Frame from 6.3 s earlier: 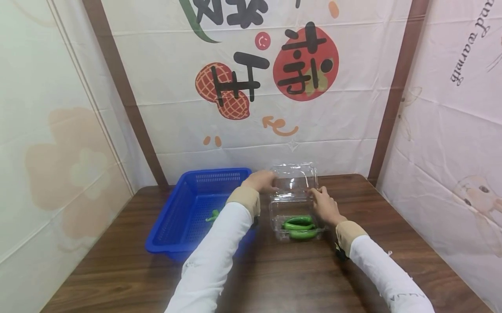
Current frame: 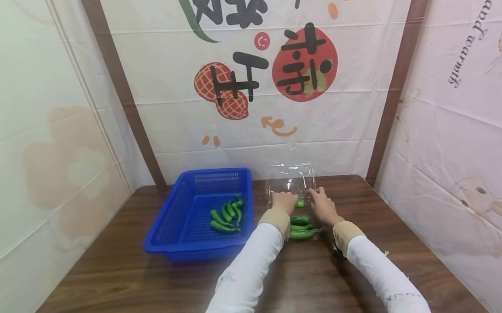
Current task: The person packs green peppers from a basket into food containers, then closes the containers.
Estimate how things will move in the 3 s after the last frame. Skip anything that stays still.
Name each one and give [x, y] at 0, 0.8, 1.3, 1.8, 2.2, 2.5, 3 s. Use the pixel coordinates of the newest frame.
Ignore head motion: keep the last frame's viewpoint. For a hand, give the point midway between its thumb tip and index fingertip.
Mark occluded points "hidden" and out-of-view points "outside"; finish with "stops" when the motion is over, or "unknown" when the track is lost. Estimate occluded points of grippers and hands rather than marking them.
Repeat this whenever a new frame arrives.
green pepper: [299, 203] [298, 213] [291, 216] stops
left hand: [284, 202] [283, 212] [281, 205] [276, 195] [261, 186] [249, 185] [234, 188]

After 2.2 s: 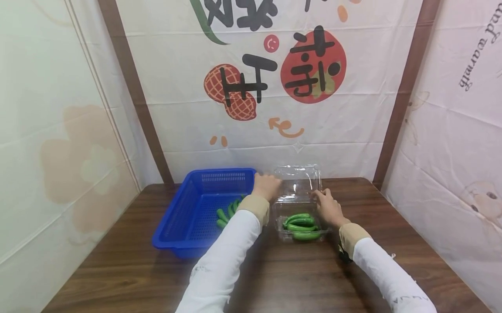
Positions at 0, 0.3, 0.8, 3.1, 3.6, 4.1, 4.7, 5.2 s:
green pepper: [223, 224] [223, 224] [223, 224] [223, 224] [229, 213] [234, 205] [247, 181] [266, 180]
left hand: [268, 186] [255, 185] [241, 188] unknown

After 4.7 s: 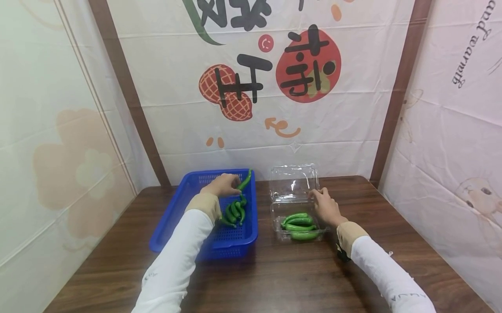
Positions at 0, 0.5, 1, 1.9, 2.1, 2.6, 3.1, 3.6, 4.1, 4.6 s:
green pepper: [245, 182] [264, 181] [281, 190] [294, 214] [296, 218] [293, 222] stops
left hand: [231, 190] [249, 188] [264, 198] unknown

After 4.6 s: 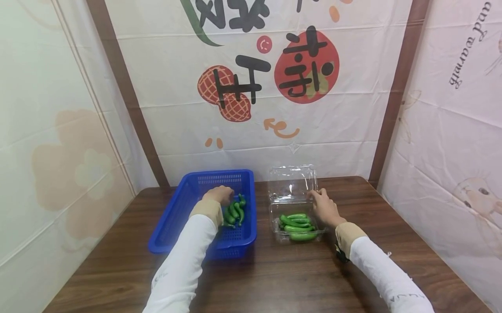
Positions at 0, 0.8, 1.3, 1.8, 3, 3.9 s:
green pepper: [227, 224] [227, 224] [227, 224] hidden hidden [265, 186]
left hand: [221, 201] [212, 212] [212, 216] unknown

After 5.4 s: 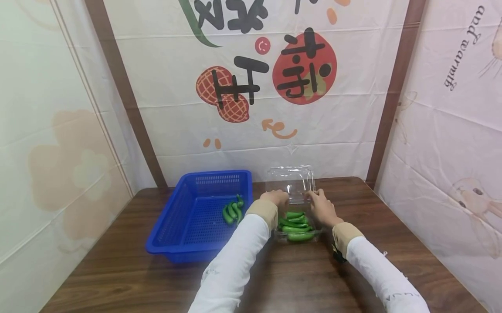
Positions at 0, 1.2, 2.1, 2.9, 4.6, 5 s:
left hand: [274, 215] [274, 218] [265, 200] [238, 188] [217, 214] [214, 218]

